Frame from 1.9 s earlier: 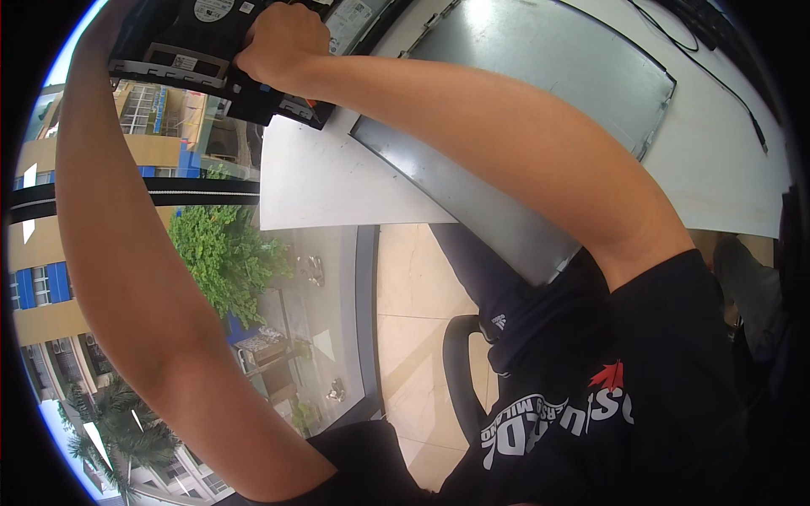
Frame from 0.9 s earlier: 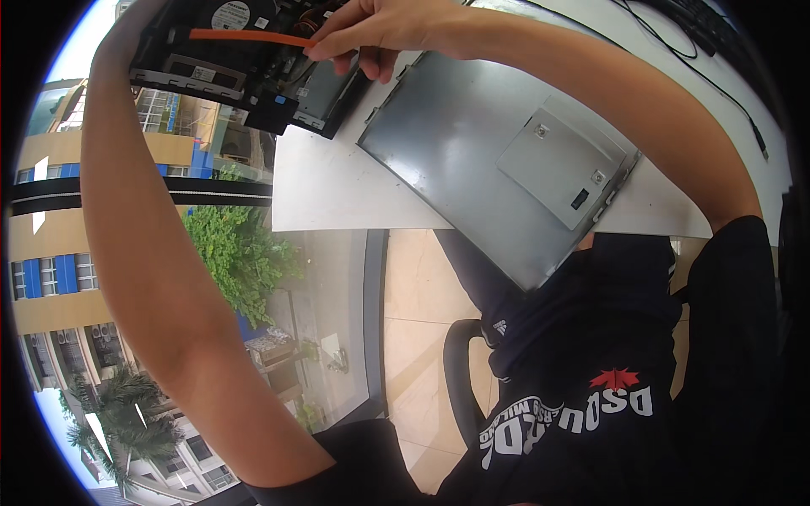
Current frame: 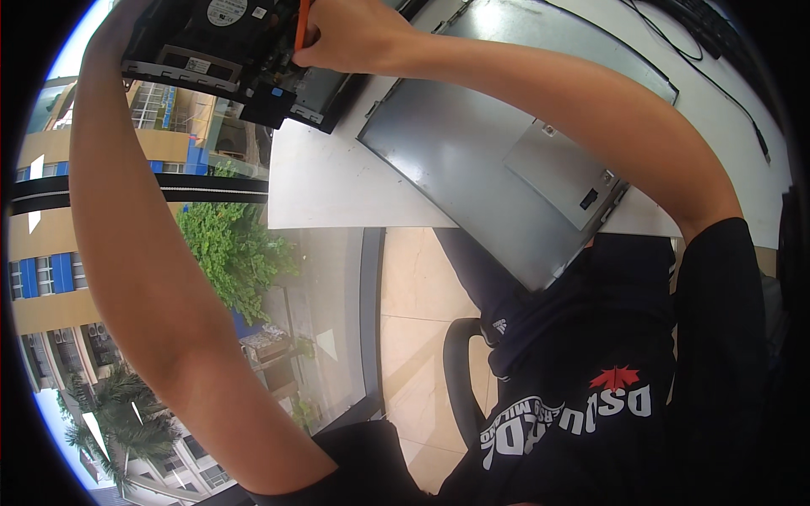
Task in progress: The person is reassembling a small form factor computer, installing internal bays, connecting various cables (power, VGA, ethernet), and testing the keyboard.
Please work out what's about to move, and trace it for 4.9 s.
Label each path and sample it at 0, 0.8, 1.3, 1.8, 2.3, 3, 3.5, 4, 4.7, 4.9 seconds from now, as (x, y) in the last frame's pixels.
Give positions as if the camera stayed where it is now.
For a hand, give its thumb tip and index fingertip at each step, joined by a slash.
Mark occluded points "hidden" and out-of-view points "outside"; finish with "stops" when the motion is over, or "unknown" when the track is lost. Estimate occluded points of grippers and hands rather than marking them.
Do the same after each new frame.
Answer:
black computer case: (253, 44) (244, 44) (242, 46) (243, 45) (235, 48) (242, 48) (241, 51) (236, 40) hidden hidden
orange SATA cable: (302, 22) (271, 22) (270, 24) (271, 26) (273, 33) (278, 40) (267, 57) (262, 51) (256, 54) (263, 47)
right hand: (303, 49)/(314, 50) (259, 54)/(276, 48) (257, 57)/(277, 52) (256, 57)/(274, 51) (253, 62)/(272, 53) (248, 64)/(265, 50) (249, 67)/(265, 59) (246, 65)/(253, 56) (247, 69)/(259, 60) (249, 67)/(259, 60)

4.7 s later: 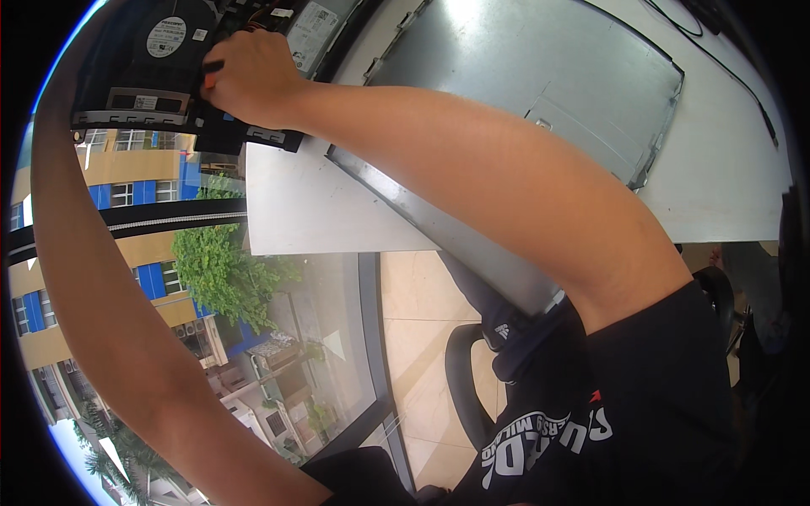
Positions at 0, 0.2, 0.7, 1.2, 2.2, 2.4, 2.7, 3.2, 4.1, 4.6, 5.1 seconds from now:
black computer case: hidden hidden hidden hidden hidden hidden hidden (224, 48) (239, 6) (243, 4) outside
orange SATA cable: (210, 78) (217, 71) (204, 87) (211, 62) (213, 64) (209, 67) (212, 64) (215, 77) stops
metal case side panel: (500, 142) (500, 142) (500, 142) (500, 142) (500, 142) (500, 142) (500, 142) (500, 142) (514, 103) (495, 99) (462, 87)
right hand: (205, 95)/(217, 84) (207, 93)/(217, 83) (219, 90)/(237, 106) (214, 93)/(222, 96) (211, 90)/(224, 85) (210, 93)/(221, 83) (209, 91)/(220, 79) (289, 57)/(294, 54) (578, 273)/(505, 173) (589, 252)/(508, 195) (571, 219)/(470, 152)

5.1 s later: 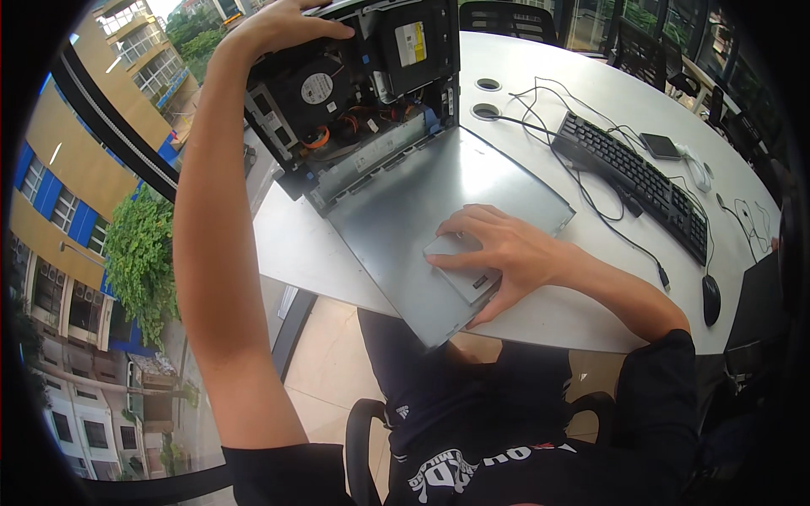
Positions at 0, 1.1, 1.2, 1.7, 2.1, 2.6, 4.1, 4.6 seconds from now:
black computer case: (354, 89) (357, 81) (359, 81) (331, 67) (315, 65) (334, 73) (349, 82) (350, 81)
metal case side panel: (443, 228) (410, 207) (402, 200) (374, 127) (359, 109) (356, 110) (357, 100) (353, 103)
left hand: (342, 35)/(326, 0) (353, 22)/outside (356, 17)/outside outside/(317, 11) (330, 3)/(329, 15) (314, 50)/(308, 21) (208, 87)/(184, 65) (299, 152)/(275, 125)
right hand: (477, 318)/(434, 263) (446, 253)/(418, 176) (440, 237)/(412, 157) (335, 109)/outside (309, 74)/(334, 7) (336, 32)/outside (466, 125)/(485, 87) (430, 140)/(459, 106)

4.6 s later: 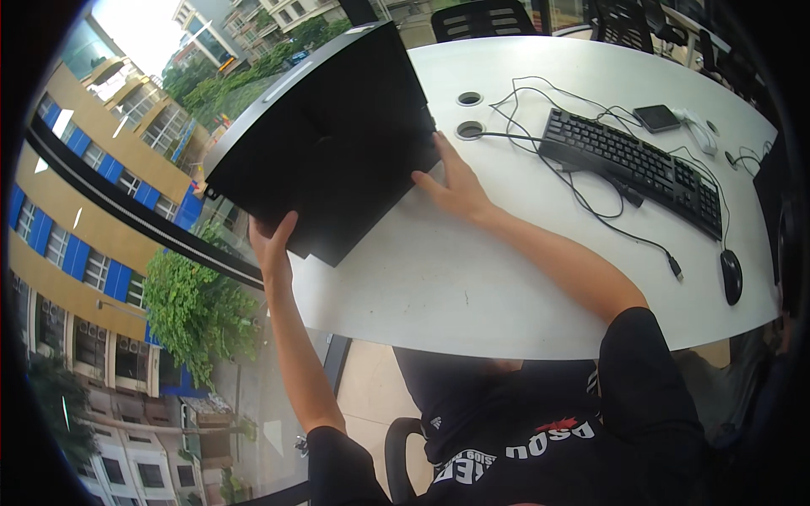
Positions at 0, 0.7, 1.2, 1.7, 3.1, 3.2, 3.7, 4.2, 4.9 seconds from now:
black computer case: (327, 139) (336, 161) (355, 154) (392, 239) stops
metal case side panel: (335, 158) (378, 155) (400, 137) (442, 188) stops
thick black power cord: (563, 152) (563, 152) (563, 152) (563, 148) (564, 300) (532, 319) (549, 307) (559, 301) (561, 304)
left hand: (297, 214)/(272, 191) (385, 206)/(305, 210) (421, 188)/(336, 213) (426, 265)/(369, 233) (392, 258)/(394, 229) (394, 257)/(395, 228) (394, 263)/(394, 234) (396, 262)/(398, 233) (403, 259)/(397, 233)
right hand: (415, 176)/(438, 133) (416, 167)/(430, 131) (425, 155)/(424, 133) (635, 183)/(637, 174) unknown

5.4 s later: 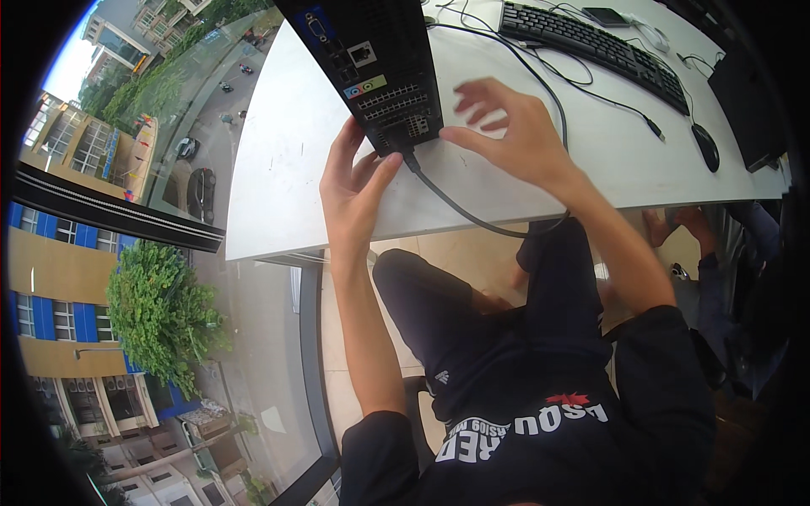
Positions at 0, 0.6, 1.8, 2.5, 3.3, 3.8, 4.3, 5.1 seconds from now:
black computer case: (371, 63) (370, 68) (343, 39) stops
tangled thin black USB cables: (589, 92) (589, 92) (572, 84) (561, 163) (495, 170) (511, 182) (526, 150) (607, 163)
left hand: (399, 156)/(357, 117) (396, 167)/(355, 120) (367, 161)/(340, 123) (545, 246)/(545, 228) (451, 308)/(479, 306) (457, 323)/(474, 297) (507, 307)/(498, 296) (232, 438)/(253, 434)
right hand: (446, 134)/(459, 90) (415, 165)/(422, 61) (577, 88)/(578, 77) (573, 253)/(576, 239) (526, 360)/(508, 346) (549, 284)/(529, 272) (546, 254)/(529, 245) (764, 240)/(760, 215)

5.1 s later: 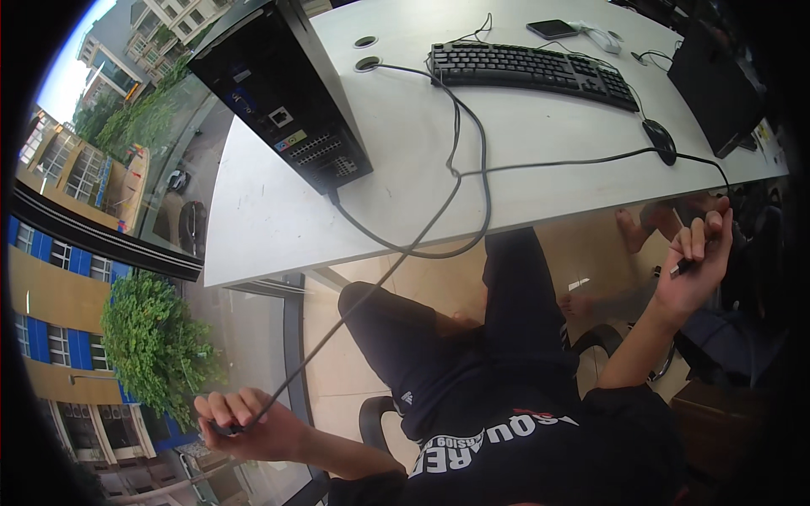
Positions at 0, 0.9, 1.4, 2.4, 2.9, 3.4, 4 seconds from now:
tangled thin black USB cables: (456, 177) (419, 205) (409, 210) (469, 198) (433, 208) (414, 222) (417, 241)
left hand: (197, 422)/(214, 421) (316, 350)/(356, 371) (263, 362)/(293, 403) (334, 351)/(372, 322) (440, 401)/(450, 344) (348, 356)/(402, 373) (351, 379)/(361, 401)
right hand: (727, 221)/(718, 195) (416, 397)/(369, 369) (489, 322)/(458, 312) (484, 365)/(463, 345) (421, 380)/(409, 371) (481, 306)/(476, 292) (433, 360)/(415, 337)

